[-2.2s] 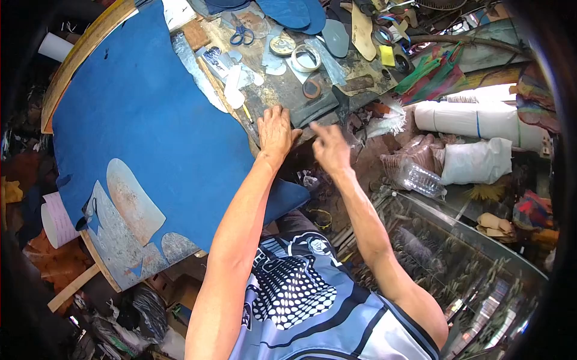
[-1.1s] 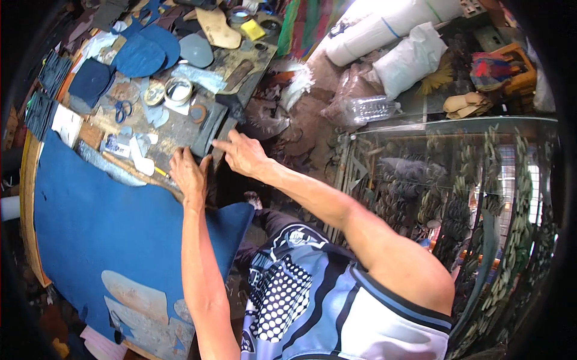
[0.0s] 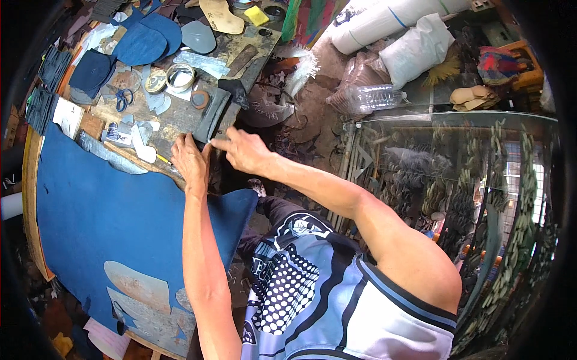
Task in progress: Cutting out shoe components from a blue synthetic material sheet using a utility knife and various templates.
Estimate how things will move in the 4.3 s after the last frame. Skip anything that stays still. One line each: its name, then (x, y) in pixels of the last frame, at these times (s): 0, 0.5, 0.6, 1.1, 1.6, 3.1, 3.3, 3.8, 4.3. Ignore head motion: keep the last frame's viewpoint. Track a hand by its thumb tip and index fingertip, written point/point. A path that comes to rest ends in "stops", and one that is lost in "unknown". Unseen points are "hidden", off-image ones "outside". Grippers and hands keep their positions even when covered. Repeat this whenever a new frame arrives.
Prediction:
utility knife: (210, 142) (219, 137) (221, 136) (230, 132) (238, 118) (228, 122) (225, 129) (232, 120) (222, 137)
right hand: (229, 153)/(214, 143) (236, 140)/(222, 130) (235, 138)/(222, 127) (232, 140)/(225, 128) (232, 125)/(227, 115) (229, 126)/(223, 115) (227, 138)/(219, 129) (231, 128)/(223, 118) (228, 140)/(219, 130)

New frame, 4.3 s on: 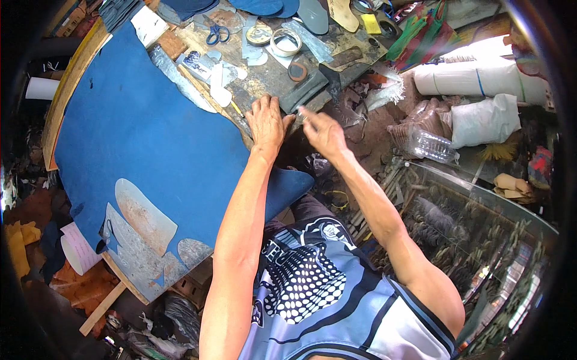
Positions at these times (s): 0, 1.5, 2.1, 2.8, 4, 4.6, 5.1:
utility knife: (302, 116) (312, 108) (319, 105) (312, 107) hidden hidden hidden
right hand: (307, 121)/(302, 109) (313, 115)/(311, 103) (315, 112)/(313, 101) (312, 114)/(311, 100) (320, 114)/(311, 99) (319, 122)/(306, 111) (322, 116)/(310, 105)

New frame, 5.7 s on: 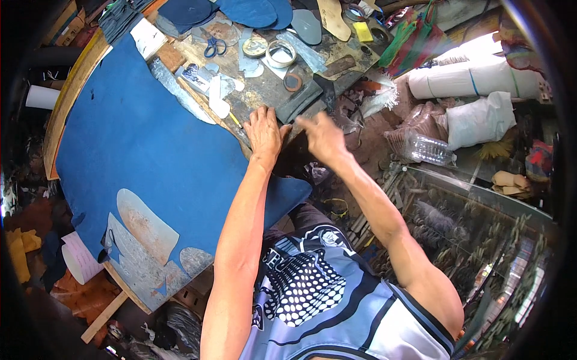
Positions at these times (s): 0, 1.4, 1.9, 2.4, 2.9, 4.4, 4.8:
utility knife: hidden hidden hidden (295, 127) (318, 114) (335, 124) (342, 133)
right hand: (312, 132)/(298, 123) (318, 124)/(308, 114) (309, 136)/(296, 129) (310, 136)/(298, 128) (316, 118)/(315, 105) (333, 113)/(331, 110) (342, 122)/(338, 115)

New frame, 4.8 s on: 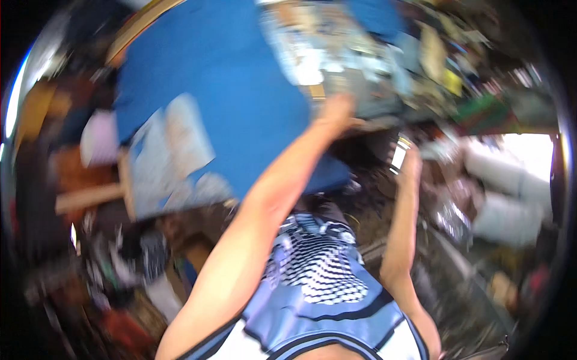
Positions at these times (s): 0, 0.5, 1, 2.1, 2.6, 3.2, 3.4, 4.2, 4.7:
utility knife: (399, 155) (390, 209) (219, 182) (192, 178) (202, 176) (213, 169) (215, 167) (228, 162) (236, 157)
arch-shaped metal template: (188, 135) (188, 135) (196, 136) (198, 135) (201, 134) (201, 136) (204, 129) (204, 134) (206, 137)
left hand: (361, 125)/(352, 104) (214, 159)/(214, 161) (193, 167)/(192, 152) (196, 175)/(193, 154) (202, 176)/(198, 152) (199, 174)/(197, 154) (215, 159)/(202, 141) (221, 157)/(197, 139) (221, 159)/(196, 141)
right hand: (405, 145)/(403, 139) (406, 192)/(398, 192) (218, 187)/(216, 174) (198, 179)/(193, 176) (207, 175)/(202, 172) (217, 166)/(212, 164) (219, 165)/(214, 164) (232, 160)/(227, 159) (242, 154)/(234, 153)

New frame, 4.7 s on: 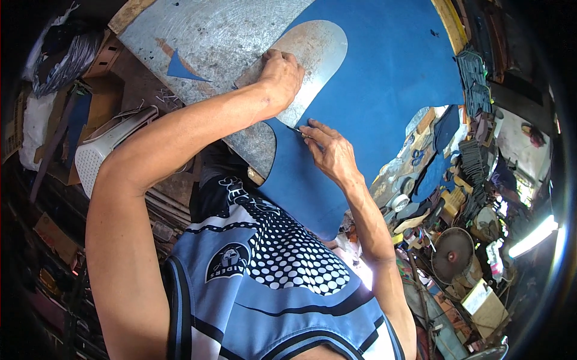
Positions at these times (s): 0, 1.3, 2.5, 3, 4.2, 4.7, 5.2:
utility knife: (301, 133) (292, 40) (287, 42) (308, 31) (342, 33) (348, 38) (351, 42)
arch-shaped metal template: (298, 72) (297, 81) (296, 84) (301, 77) (303, 73) (302, 76) (299, 76)
left hand: (280, 104)/(290, 63) (288, 86)/(289, 69) (290, 89)/(289, 76) (284, 90)/(288, 75) (282, 92)/(287, 73) (278, 104)/(289, 73) (279, 105)/(293, 74)
right hand: (310, 140)/(305, 129) (305, 38)/(296, 32) (302, 41)/(291, 38) (318, 34)/(308, 28) (348, 34)/(342, 30) (353, 40)/(347, 34) (356, 46)/(352, 39)

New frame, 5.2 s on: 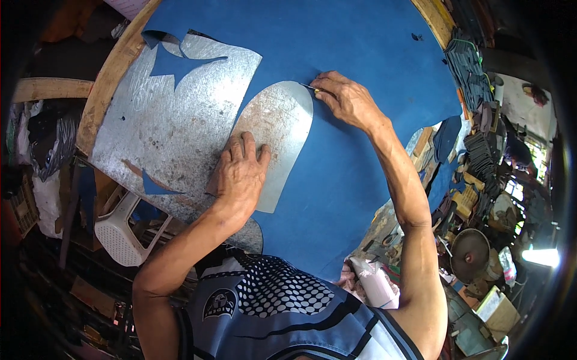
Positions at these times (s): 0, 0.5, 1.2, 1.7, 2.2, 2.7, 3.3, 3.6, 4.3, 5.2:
utility knife: (314, 89) (319, 100) (315, 120) (302, 165) (279, 213) (274, 226) (274, 221) (284, 227) (344, 257) (432, 226)
arch-shaped metal template: (269, 144) (268, 144) (266, 143) (267, 142) (267, 142) (267, 144) (266, 149) (267, 159) (320, 229) (268, 168)
arch-shaped blue cutout: hidden hidden hidden hidden hidden hidden hidden hidden (286, 186) (459, 195)
left hand: (256, 178)/(261, 145) (254, 171)/(262, 145) (253, 175)/(263, 141) (257, 178)/(263, 144) (258, 175)/(263, 143) (258, 176)/(262, 144) (231, 159)/(216, 130) (229, 143)/(229, 130) (301, 156)/(325, 147) (288, 166)/(290, 139)
right hand: (319, 93)/(315, 83) (323, 104)/(321, 94) (318, 126)/(321, 118) (304, 164)/(308, 157) (279, 219)/(284, 211) (272, 231)/(277, 225) (277, 217)/(273, 210) (283, 211)/(279, 206) (342, 249)/(357, 241) (447, 219)/(446, 215)

